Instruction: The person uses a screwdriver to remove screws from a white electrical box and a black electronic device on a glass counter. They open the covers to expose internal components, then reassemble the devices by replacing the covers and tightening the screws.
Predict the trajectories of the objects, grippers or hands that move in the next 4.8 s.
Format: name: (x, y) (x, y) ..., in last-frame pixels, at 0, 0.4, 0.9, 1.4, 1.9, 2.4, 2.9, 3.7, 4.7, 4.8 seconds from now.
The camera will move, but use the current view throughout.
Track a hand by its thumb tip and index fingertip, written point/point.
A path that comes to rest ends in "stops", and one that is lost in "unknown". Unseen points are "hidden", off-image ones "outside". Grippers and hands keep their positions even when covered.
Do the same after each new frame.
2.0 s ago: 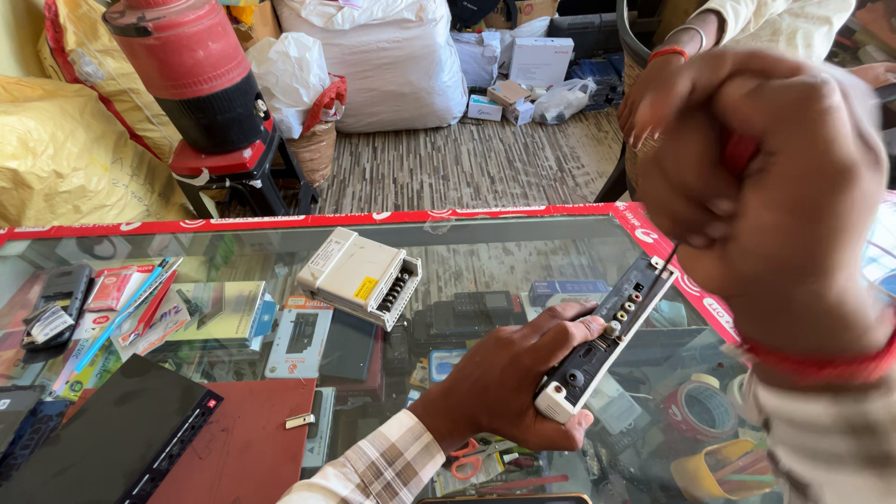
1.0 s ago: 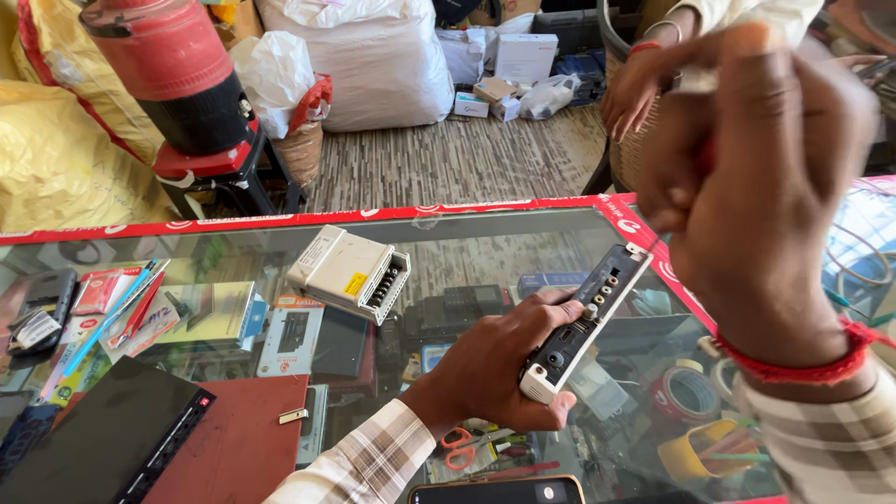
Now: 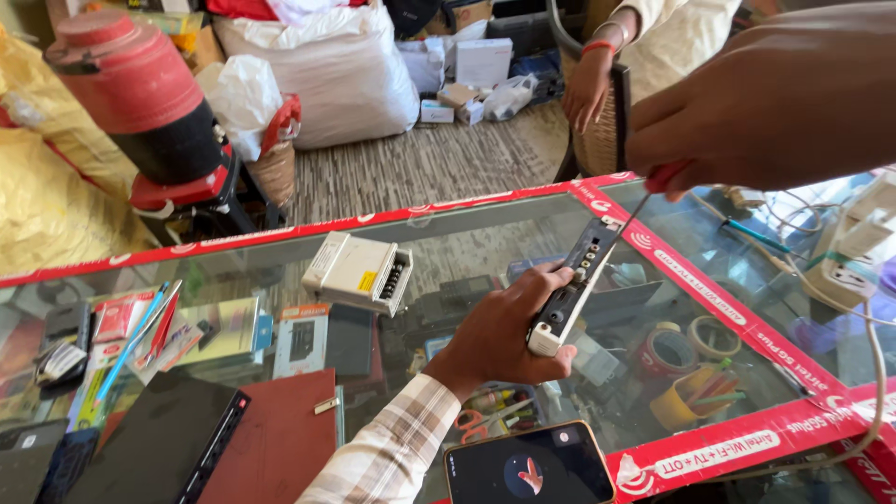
white and black set-top box: (574, 288) (572, 287) (581, 288) (582, 288) (581, 287) (577, 287) (576, 287) (570, 305) (603, 298) (609, 301)
red-handled screwdriver: (648, 196) (648, 197) (645, 198) (657, 195) (666, 191) (666, 190) (654, 199) hidden (664, 228) (672, 231)
left hand: (570, 355)/(567, 272) (566, 352)/(564, 275) (575, 352)/(573, 275) (577, 352)/(574, 275) (575, 351)/(571, 273) (573, 350)/(569, 272) (570, 351)/(567, 273) (538, 349)/(550, 280) (611, 301)/(590, 277) (608, 308)/(598, 282)
right hand: (680, 201)/(668, 167) (662, 211)/(667, 189) (650, 213)/(667, 191) (676, 216)/(700, 171) (690, 213)/(707, 180) (681, 216)/(687, 175) (651, 182)/(727, 170) (712, 288)/(711, 279) (642, 253)/(631, 254) (646, 261)/(634, 260)

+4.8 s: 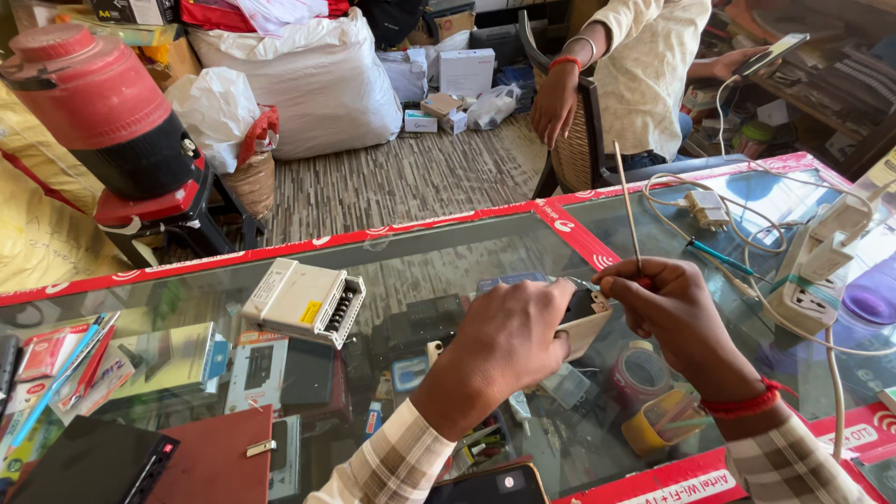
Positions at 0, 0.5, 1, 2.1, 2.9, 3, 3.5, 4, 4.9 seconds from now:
red-handled screwdriver: (636, 252) (638, 275) (643, 275) (643, 265) (645, 242) (662, 223) (761, 225) (745, 244) (680, 225)
left hand: (568, 334)/(558, 307) (566, 353)/(568, 304) (579, 355)/(567, 310) (578, 355)/(575, 309) (566, 348)/(568, 299) (564, 349)/(566, 298) (573, 337)/(576, 296) (568, 339)/(575, 291) (563, 340)/(571, 289)
right hand: (610, 282)/(599, 280) (612, 310)/(601, 306) (613, 311)/(605, 303) (627, 303)/(618, 300) (645, 281)/(629, 277) (676, 274)/(657, 259) (818, 217)/(787, 199) (778, 252)/(751, 236) (717, 213)/(712, 190)

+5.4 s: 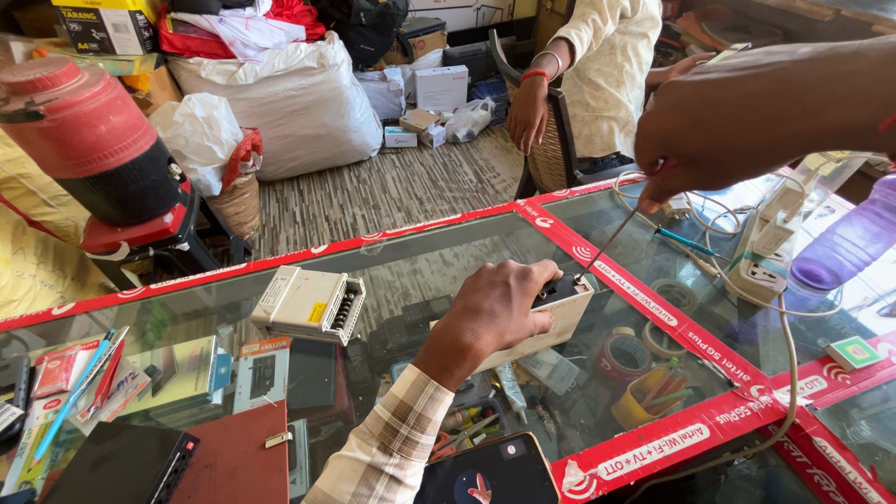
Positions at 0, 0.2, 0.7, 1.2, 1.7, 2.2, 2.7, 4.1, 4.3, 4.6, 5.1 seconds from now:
white and black set-top box: (552, 322) (553, 322) (553, 321) (553, 321) (552, 320) (554, 321) (553, 322) (515, 300) (510, 251) (501, 263) (531, 198)
red-handled screwdriver: (637, 209) (641, 200) (631, 193) (622, 199) (624, 200) (630, 199) (627, 189) hidden (621, 179) (592, 204) (597, 211)
left hand: (549, 320)/(552, 277) (551, 321)/(552, 277) (551, 322)/(554, 277) (553, 322)/(556, 276) (553, 322)/(555, 276) (552, 325)/(557, 277) (552, 325)/(557, 277) (531, 267)/(529, 228) (471, 203)/(454, 176) (449, 221)/(445, 190) (456, 222)/(477, 246)
right hand: (654, 212)/(681, 180) (647, 216)/(653, 187) (639, 206)/(651, 182) (630, 198)/(662, 169) (627, 192)/(677, 164) (636, 194)/(668, 168) (632, 201)/(655, 173) (675, 64)/(670, 93) (599, 185)/(597, 174) (543, 249)/(561, 190) (558, 229)/(560, 223)

